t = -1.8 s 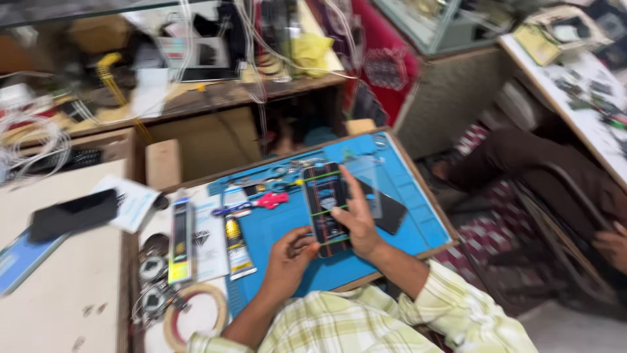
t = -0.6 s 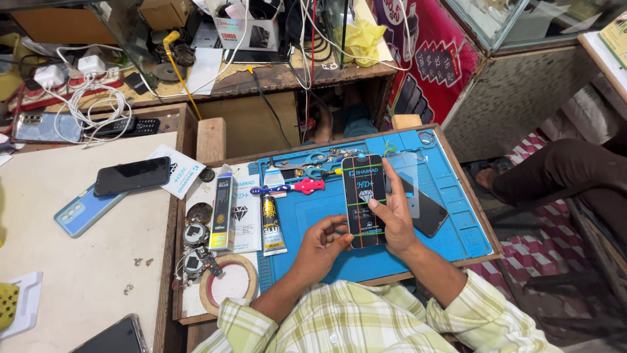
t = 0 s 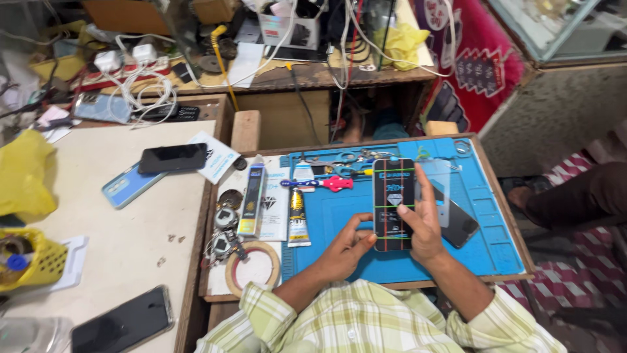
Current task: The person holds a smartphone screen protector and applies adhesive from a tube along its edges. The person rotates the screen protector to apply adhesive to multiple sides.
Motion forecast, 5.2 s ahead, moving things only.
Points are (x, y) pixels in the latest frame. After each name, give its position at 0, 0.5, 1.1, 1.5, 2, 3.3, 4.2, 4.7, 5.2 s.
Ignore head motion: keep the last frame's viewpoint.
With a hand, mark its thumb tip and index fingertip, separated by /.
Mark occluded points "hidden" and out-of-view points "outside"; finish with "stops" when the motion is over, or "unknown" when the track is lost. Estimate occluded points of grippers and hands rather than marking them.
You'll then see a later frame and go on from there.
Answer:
left hand: (374, 237)/(378, 220) (373, 237)/(373, 220) (372, 238)/(374, 221) (373, 240)/(372, 223) (374, 241)/(370, 227) (375, 245)/(373, 233) (378, 255)/(371, 235) (378, 255)/(371, 239) (374, 251)/(372, 237)

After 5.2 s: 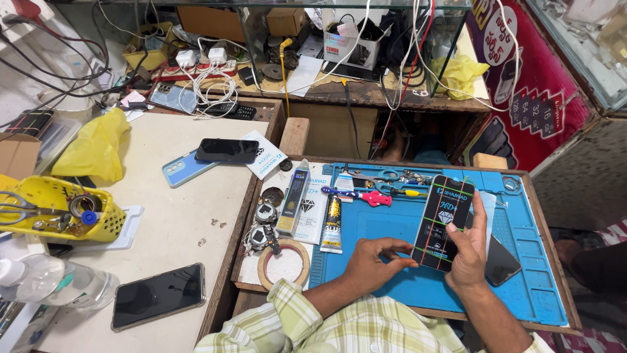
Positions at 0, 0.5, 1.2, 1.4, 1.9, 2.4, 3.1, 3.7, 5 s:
rubber-banded phone with printed screen protector: (443, 224) (442, 224) (441, 226) (440, 226) (440, 226) (439, 226) (439, 229) (437, 228) (432, 230)
right hand: (449, 228)/(473, 191) (448, 226)/(471, 192) (447, 226)/(467, 195) (446, 226)/(466, 196) (447, 225)/(466, 194) (445, 226)/(467, 195) (445, 228)/(465, 197) (443, 226)/(460, 194) (443, 235)/(455, 195)

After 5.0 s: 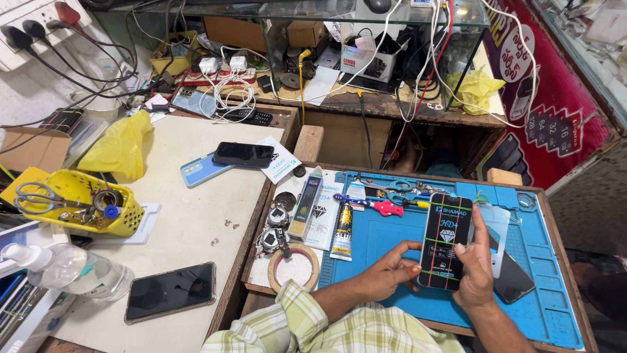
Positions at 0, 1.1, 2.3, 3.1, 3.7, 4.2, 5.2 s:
left hand: (418, 265)/(426, 250) (420, 269)/(420, 258) (421, 270)/(422, 262) (422, 270)/(426, 265) (422, 276)/(423, 264) (420, 277)/(423, 261) (417, 281)/(423, 257)
right hand: (458, 247)/(472, 207) (459, 247)/(472, 206) (459, 246)/(474, 206) (460, 247)/(473, 206) (459, 246)/(476, 207) (456, 246)/(483, 208) (455, 247)/(487, 209)

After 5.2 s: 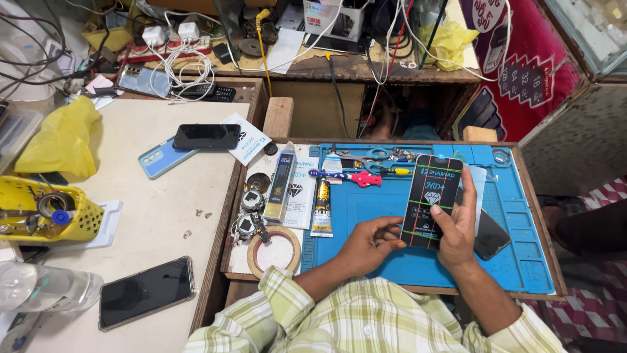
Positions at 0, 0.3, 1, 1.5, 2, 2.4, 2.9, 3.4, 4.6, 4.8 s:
rubber-banded phone with printed screen protector: (431, 202) (430, 203) (418, 204) (415, 202) (422, 209) (425, 206) (428, 204) (434, 204) (404, 219) (404, 218)
light blue phone case: (167, 157) (167, 157) (167, 157) (167, 157) (167, 157) (167, 157) (167, 157) (167, 157) (149, 180) (148, 186)
left hand: (400, 245)/(403, 220) (399, 245)/(403, 217) (386, 253)/(388, 223) (381, 251)/(383, 223) (395, 255)/(395, 222) (398, 252)/(401, 219) (407, 255)/(406, 218) (422, 273)/(402, 208) (222, 159)/(196, 131) (213, 160)/(179, 128)
right hand: (434, 209)/(463, 167) (431, 208)/(462, 168) (426, 215)/(460, 175) (430, 215)/(462, 174) (421, 214)/(454, 174) (423, 210)/(454, 170) (427, 210)/(457, 169) (440, 207)/(455, 172) (406, 216)/(417, 184) (404, 214)/(418, 180)

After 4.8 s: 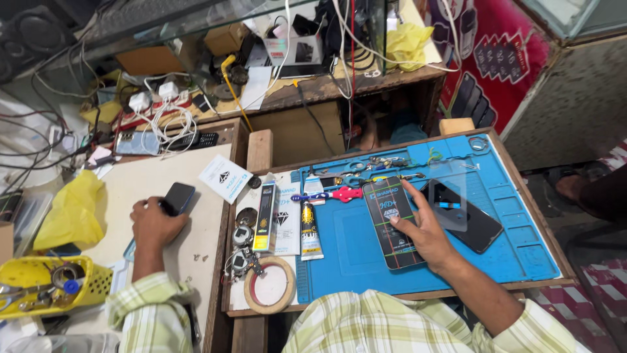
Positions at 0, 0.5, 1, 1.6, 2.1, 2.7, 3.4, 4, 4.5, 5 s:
rubber-banded phone with printed screen protector: (394, 224) (393, 223) (393, 222) (391, 223) (391, 223) (401, 223) (402, 221) (400, 221) (411, 209) (413, 201)
black smartphone with blue edges: (173, 204) (168, 221) (175, 255) (196, 253) (190, 265) (195, 242) (214, 176) (199, 163) hidden hidden
light blue phone case: (134, 245) (153, 256) (171, 280) (196, 275) (175, 303) (165, 313) stops
white paper packet with diamond logo: (224, 178) (224, 178) (224, 178) (224, 178) (224, 178) (224, 178) (230, 170) (218, 152) (212, 152) (212, 152)
left hand: (197, 206)/(161, 182) (191, 232)/(159, 202) (189, 276)/(182, 234) (208, 267)/(197, 228) (206, 278)/(198, 247) (211, 260)/(198, 228) (232, 158)/(230, 167) (213, 130)/(217, 134) (93, 256)/(52, 256) outside
right hand: (391, 220)/(401, 182) (389, 220)/(400, 183) (388, 220)/(401, 183) (386, 220)/(398, 182) (386, 219)/(397, 182) (400, 222)/(408, 183) (402, 220)/(410, 180) (400, 219)/(410, 181) (408, 205)/(417, 169) (403, 191)/(411, 152)

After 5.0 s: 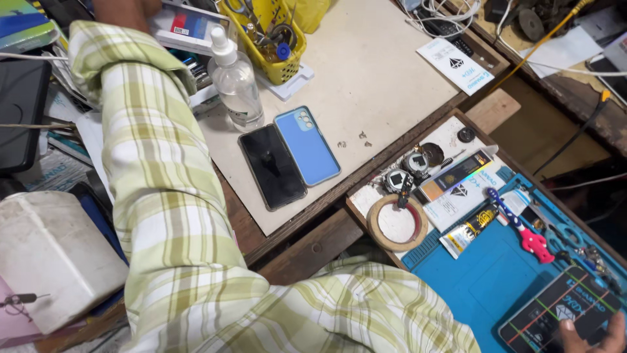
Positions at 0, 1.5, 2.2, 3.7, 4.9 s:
rubber-banded phone with printed screen protector: (558, 316) (525, 306) (529, 292) (530, 315) (546, 329)
left hand: (217, 75)/(185, 49) (323, 48)/(318, 4) (517, 212)/(537, 182) (603, 233)/(612, 206) (576, 263)/(600, 228)
right hand: (564, 300)/outside (522, 300)/(573, 285) (518, 299)/(566, 289) (525, 311)/(588, 309) (554, 332)/(603, 329)

